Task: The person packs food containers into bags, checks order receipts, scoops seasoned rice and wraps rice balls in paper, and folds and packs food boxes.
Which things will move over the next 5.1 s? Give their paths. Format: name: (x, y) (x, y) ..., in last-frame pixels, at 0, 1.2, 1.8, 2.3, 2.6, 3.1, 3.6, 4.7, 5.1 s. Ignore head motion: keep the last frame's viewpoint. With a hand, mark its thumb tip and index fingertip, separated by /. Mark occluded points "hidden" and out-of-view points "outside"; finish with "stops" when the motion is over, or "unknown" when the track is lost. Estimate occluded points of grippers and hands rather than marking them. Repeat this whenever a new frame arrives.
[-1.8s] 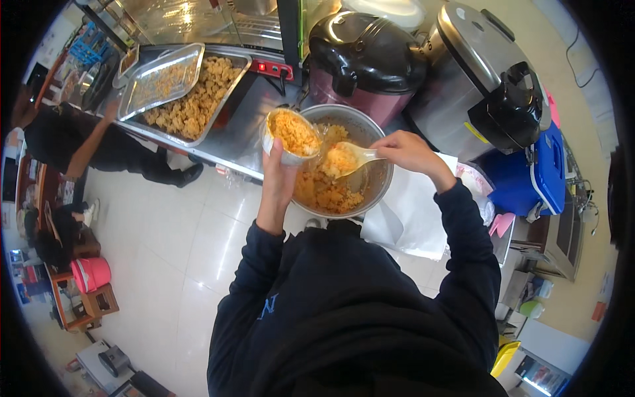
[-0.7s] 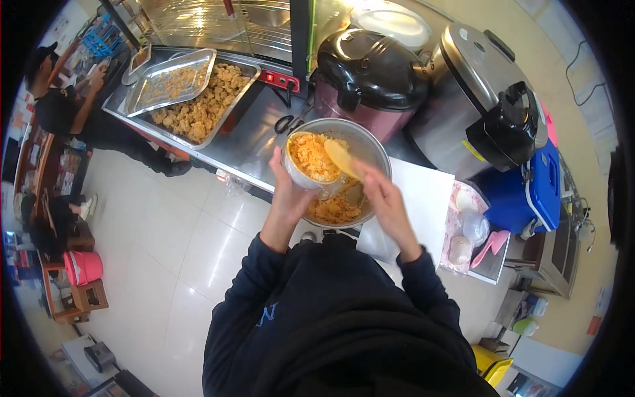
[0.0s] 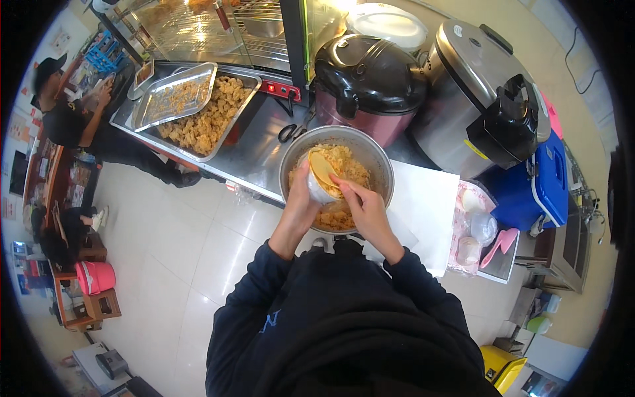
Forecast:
white plastic-lined rice mold cup: (323, 179) (312, 175) (312, 164) (264, 179) (236, 199) (357, 238) (449, 230) (303, 156) (317, 154)
cream rice paddle: (326, 174) (321, 178) (319, 166) (351, 156) (323, 180) stops
metal pot of seasoned rice: (335, 180) (335, 180) (335, 180) (335, 180) (332, 179) (290, 156) stops
rice ball: hidden hidden hidden (263, 176) (233, 197) (365, 237) (453, 229) (421, 214) (421, 214)
left hand: (303, 160)/(326, 156) (284, 156)/(318, 152) (286, 163)/(307, 148) (230, 187)/(254, 163) (200, 213)/(219, 182) (319, 232)/(347, 204) (365, 252)/(384, 235) (360, 250)/(371, 244) (360, 232)/(368, 228)
right hand: (347, 185)/(338, 176) (342, 189)/(333, 180) (346, 176)/(334, 167) (368, 158)/(364, 147) (396, 174)/(377, 165) (383, 221)/(353, 212) (466, 226)/(461, 209) (293, 167)/(303, 128) (422, 268)/(433, 244)

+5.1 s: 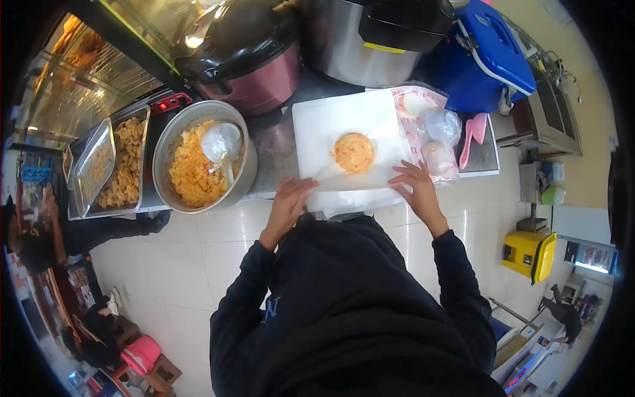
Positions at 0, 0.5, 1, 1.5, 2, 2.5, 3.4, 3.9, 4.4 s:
rice ball: (353, 152) (353, 152) (353, 152) (354, 153) (354, 154) (355, 156) (351, 151) (353, 157) (339, 144)
white wrapping paper sheet: (349, 144) (347, 142) (345, 142) (346, 152) (347, 154) (352, 156) (350, 151) (352, 157) (338, 144)
left hand: (306, 193)/(313, 185) (312, 163)/(308, 149) unknown
right hand: (392, 198)/(392, 169) (385, 133)/(388, 126) (343, 115)/(343, 103) (358, 139)/(353, 133) (360, 166)/(352, 147) (380, 176)/(377, 163) (368, 142)/(371, 129) (372, 170)/(371, 152) (337, 141)/(343, 133)

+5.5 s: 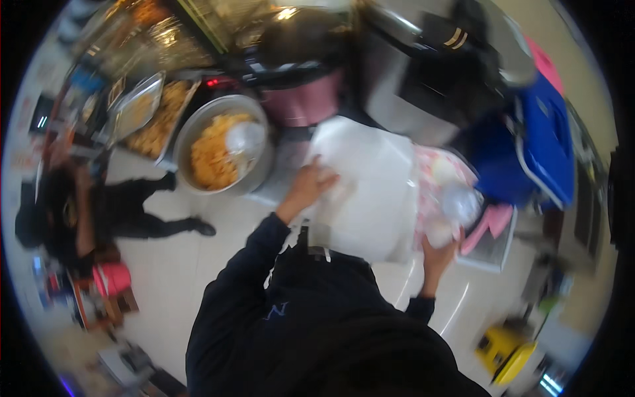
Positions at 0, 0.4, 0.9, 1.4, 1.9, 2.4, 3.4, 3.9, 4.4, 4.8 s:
paper-wrapped rice ball: (440, 232) (378, 187) (395, 179) (397, 177) (368, 193) stops
left hand: (339, 180)/(325, 158) (327, 182)/(314, 163) (246, 274)/(252, 265) (247, 252)/(254, 238) (257, 228)/(268, 224) (218, 281)/(221, 283) (208, 255)/(210, 257) (207, 261)/(210, 263) (207, 255)/(209, 256) (208, 253)/(210, 255)
right hand: (425, 237)/(461, 227) (369, 200)/(390, 173) (400, 167)/(409, 163) (394, 163)/(408, 169) (369, 162)/(373, 168) (212, 234)/(218, 234) (262, 224)/(271, 220) (257, 223)/(264, 223) (265, 222)/(274, 225) (260, 223)/(270, 224)

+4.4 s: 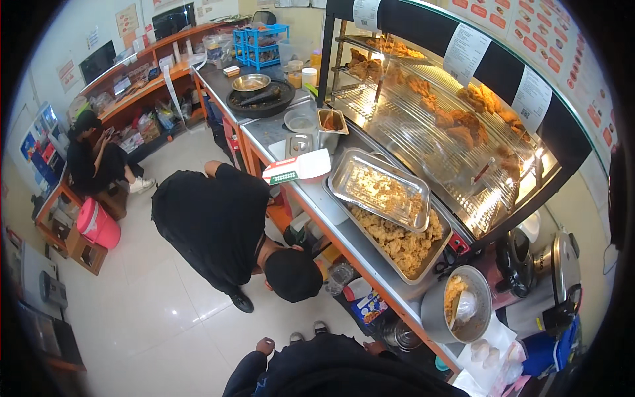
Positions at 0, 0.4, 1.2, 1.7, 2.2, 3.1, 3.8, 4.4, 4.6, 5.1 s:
left hand: (274, 341)/(272, 341) (274, 339)/(273, 340) (267, 345)/(265, 347) (267, 346)/(265, 346) (270, 338)/(268, 337) (268, 338)/(267, 337) (266, 339)/(264, 338) (268, 346)/(266, 346) (273, 349)/(272, 349) (402, 375)/(404, 372)
right hand: (359, 345)/(361, 350) (359, 346)/(363, 349) (352, 347)/(359, 349) (354, 348)/(356, 354) (353, 348)/(359, 353) (351, 346)/(353, 347) (352, 343)/(351, 348) (353, 344)/(354, 347) (361, 361)/(365, 365) (465, 393)/(468, 394)

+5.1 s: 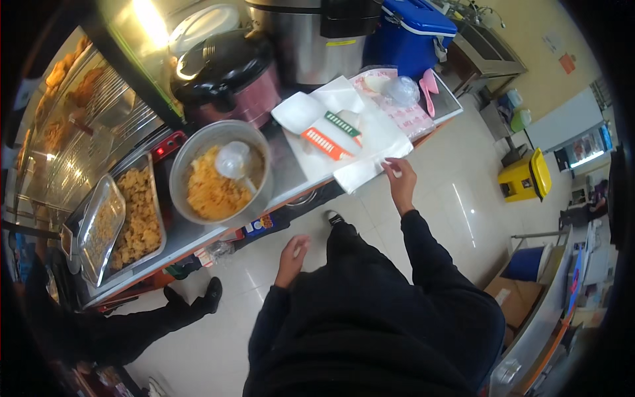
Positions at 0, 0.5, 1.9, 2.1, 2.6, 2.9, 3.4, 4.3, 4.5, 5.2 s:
white wrapping paper sheet: (352, 139) (349, 121) (371, 97) (381, 84) (438, 92) (449, 101) (380, 86) (340, 139) (370, 150) (360, 126)
left hand: (308, 245)/(308, 239) (361, 141)/(358, 133) (338, 131)/(337, 123) (345, 128)/(345, 114) (394, 120)/(416, 144) (417, 124)/(426, 146) (339, 91)/(332, 86) (283, 204)/(265, 193) (340, 227)/(306, 201) (304, 145)/(299, 142)
right hand: (385, 167)/(388, 164) (370, 147)/(368, 140) (410, 93)/(411, 91) (428, 71)/(428, 70) (456, 72)/(455, 69) (470, 68)/(469, 67) (496, 76)/(473, 64) (405, 101)/(395, 113) (436, 106)/(414, 108) (385, 73)/(381, 74)

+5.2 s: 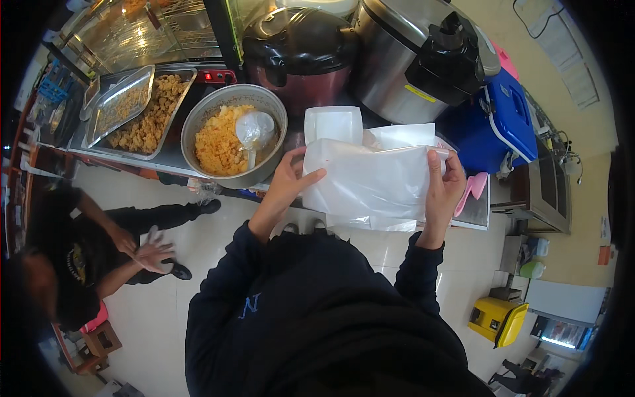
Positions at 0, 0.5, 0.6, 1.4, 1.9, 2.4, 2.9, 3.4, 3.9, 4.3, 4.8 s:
white, orange and green food box: (333, 134) (333, 134) (333, 134) (333, 134) (372, 178) (369, 182) (221, 209) (119, 256) (111, 224) (91, 198) (75, 195)
white wrapping paper sheet: (369, 184) (379, 184) (374, 181) (337, 141) (341, 153) (321, 165) (219, 234) (149, 259) (107, 244) (87, 211) (80, 198)
left hand: (313, 161)/(316, 153) (323, 159)/(326, 152) (321, 158)/(316, 146) (334, 141)/(329, 104) (332, 151)/(329, 136) (313, 199)/(301, 173) (219, 251)/(219, 241) (156, 271)/(156, 261) (115, 262)/(125, 254) (90, 222)/(98, 221) (79, 206)/(86, 200)
right hand: (432, 151)/(430, 149) (445, 153)/(442, 153) (438, 151)/(444, 147) (376, 114)/(382, 111) (376, 110)/(382, 101) (320, 198)/(307, 185) (239, 246)/(214, 237) (121, 254)/(117, 235) (84, 233)/(87, 224) (71, 199)/(71, 192) (70, 181)/(73, 171)

